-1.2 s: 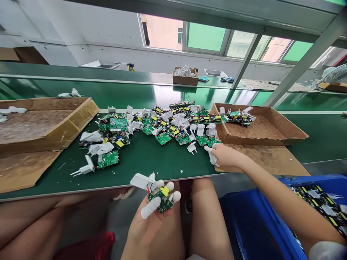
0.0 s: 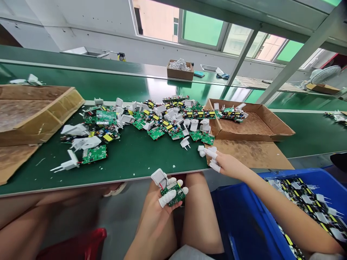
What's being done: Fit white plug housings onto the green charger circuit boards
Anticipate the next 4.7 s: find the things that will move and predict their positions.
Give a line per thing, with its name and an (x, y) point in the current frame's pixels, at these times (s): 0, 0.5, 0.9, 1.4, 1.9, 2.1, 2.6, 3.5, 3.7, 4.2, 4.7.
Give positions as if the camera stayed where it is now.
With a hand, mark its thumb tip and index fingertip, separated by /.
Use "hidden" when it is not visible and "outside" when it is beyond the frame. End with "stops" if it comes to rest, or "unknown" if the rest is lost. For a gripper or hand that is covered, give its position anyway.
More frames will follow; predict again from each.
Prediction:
green charger board with white plug: (172, 194) (182, 172) (179, 171) (176, 176) (172, 177) (173, 179) (175, 180) (175, 181) (176, 183) (172, 180) (172, 187)
small soft white pad: (210, 152) (205, 156) (188, 169) (178, 179) (174, 180) (175, 182) (177, 183) (175, 182) (177, 184) hidden hidden
left hand: (176, 190)/(174, 179) (175, 164)/(178, 161) (181, 169)/(183, 164) (183, 177)/(178, 167) (169, 171)/(172, 167) (167, 175)/(171, 166) (173, 176)/(175, 167) unknown
right hand: (211, 163)/(207, 158) (203, 163)/(200, 155) (187, 174)/(185, 164) (179, 186)/(179, 165) (174, 186)/(175, 167) (174, 186)/(173, 168) (179, 175)/(172, 176) (179, 182)/(172, 174) (180, 176)/(172, 178) (176, 195)/(171, 180) (197, 152)/(199, 149)

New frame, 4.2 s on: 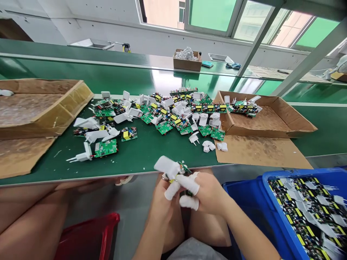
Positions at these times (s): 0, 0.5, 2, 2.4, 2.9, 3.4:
green charger board with white plug: (182, 178) (182, 184) (191, 168) (192, 179) (195, 178) (201, 184)
left hand: (176, 182)/(177, 169) (185, 184)/(180, 175) (188, 173)/(183, 163) (185, 173)/(183, 166) (187, 181)/(191, 171) (193, 191)/(193, 177)
right hand: (187, 194)/(181, 177) (206, 148)/(208, 146) (194, 181)/(201, 162) (192, 187)/(198, 171) (193, 186)/(197, 168) (200, 196)/(205, 172)

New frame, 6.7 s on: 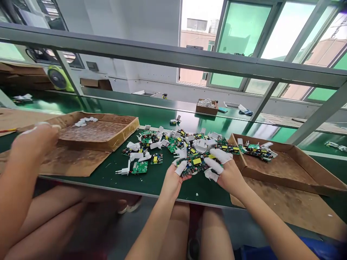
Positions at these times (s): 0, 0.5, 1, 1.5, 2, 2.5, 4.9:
strip of joined charger boards: (198, 163) (192, 177) (189, 178) (180, 180) (174, 179) hidden hidden
left hand: (189, 161)/(185, 160) (181, 173)/(175, 168) (172, 175)/(169, 174) (166, 176)/(166, 174) (158, 173)/(162, 174) (144, 133)/(141, 133) (146, 183)/(159, 178)
right hand: (211, 168)/(207, 161) (197, 177)/(198, 173) (203, 174)/(200, 171) (187, 172)/(186, 182) (179, 176)/(179, 179) (181, 146)/(185, 145) unknown

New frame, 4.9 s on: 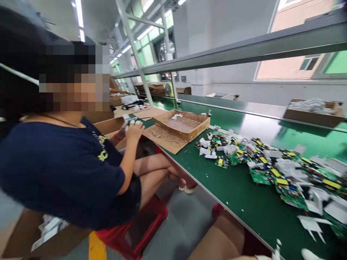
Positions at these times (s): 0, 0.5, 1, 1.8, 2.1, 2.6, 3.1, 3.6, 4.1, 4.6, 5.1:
green charger board with white plug: hidden hidden outside (264, 234) (257, 230) (256, 226) (257, 231) (272, 258) (274, 258) outside outside
small soft white pad: hidden hidden hidden hidden (325, 244) (325, 259) (258, 233) (269, 259) outside outside outside

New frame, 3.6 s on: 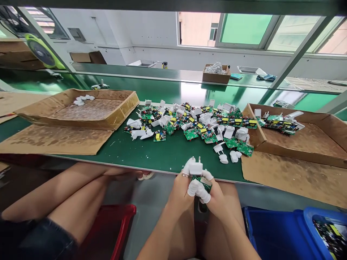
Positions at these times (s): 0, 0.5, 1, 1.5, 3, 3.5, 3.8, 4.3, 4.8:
green charger board with white plug: (200, 183) (201, 182) (205, 182) (207, 182) (199, 175) (200, 183) (202, 184) (198, 181) (204, 174)
small soft white pad: (197, 186) (202, 186) (206, 185) (209, 187) hidden hidden hidden hidden hidden
left hand: (195, 179)/(198, 166) (204, 178)/(204, 169) (212, 185)/(211, 171) (208, 174)/(211, 173) (206, 177)/(190, 158) (205, 180)/(204, 176) (207, 184)/(203, 170) (197, 171)/(198, 170) (195, 164)/(194, 158)
right hand: (194, 186)/(195, 173) (210, 181)/(198, 172) (213, 174)/(202, 171) (214, 180)/(202, 171) (216, 179)/(213, 169) (209, 184)/(205, 177) (208, 180)/(204, 174) (232, 164)/(232, 160) (202, 183)/(210, 164)

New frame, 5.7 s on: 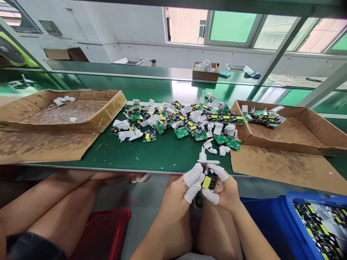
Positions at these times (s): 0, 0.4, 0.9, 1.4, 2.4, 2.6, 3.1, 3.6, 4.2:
green charger board with white plug: (209, 180) (198, 171) (192, 133) (210, 99) hidden hidden hidden hidden hidden
green charger board with white plug: (182, 132) (182, 132) (182, 132) (182, 132) (187, 148) (183, 165) (202, 184) (207, 179) (204, 181)
small soft white pad: (227, 149) (227, 149) (227, 149) (227, 149) (218, 150) (225, 151) (226, 168) hidden hidden
left hand: (199, 183)/(201, 168) (188, 170)/(194, 161) (163, 144)/(166, 143) (168, 147)/(169, 145) (189, 153)/(184, 139) (195, 166)/(180, 152) (203, 172)/(200, 168) (207, 173)/(203, 168) (209, 177)/(197, 166)
right hand: (204, 185)/(206, 166) (195, 176)/(197, 159) (186, 134)/(188, 120) (208, 95)/(211, 95) (217, 153)/(215, 151) (225, 160)/(221, 154) (230, 168)/(226, 159) (211, 179)/(205, 172) (210, 174)/(201, 167)

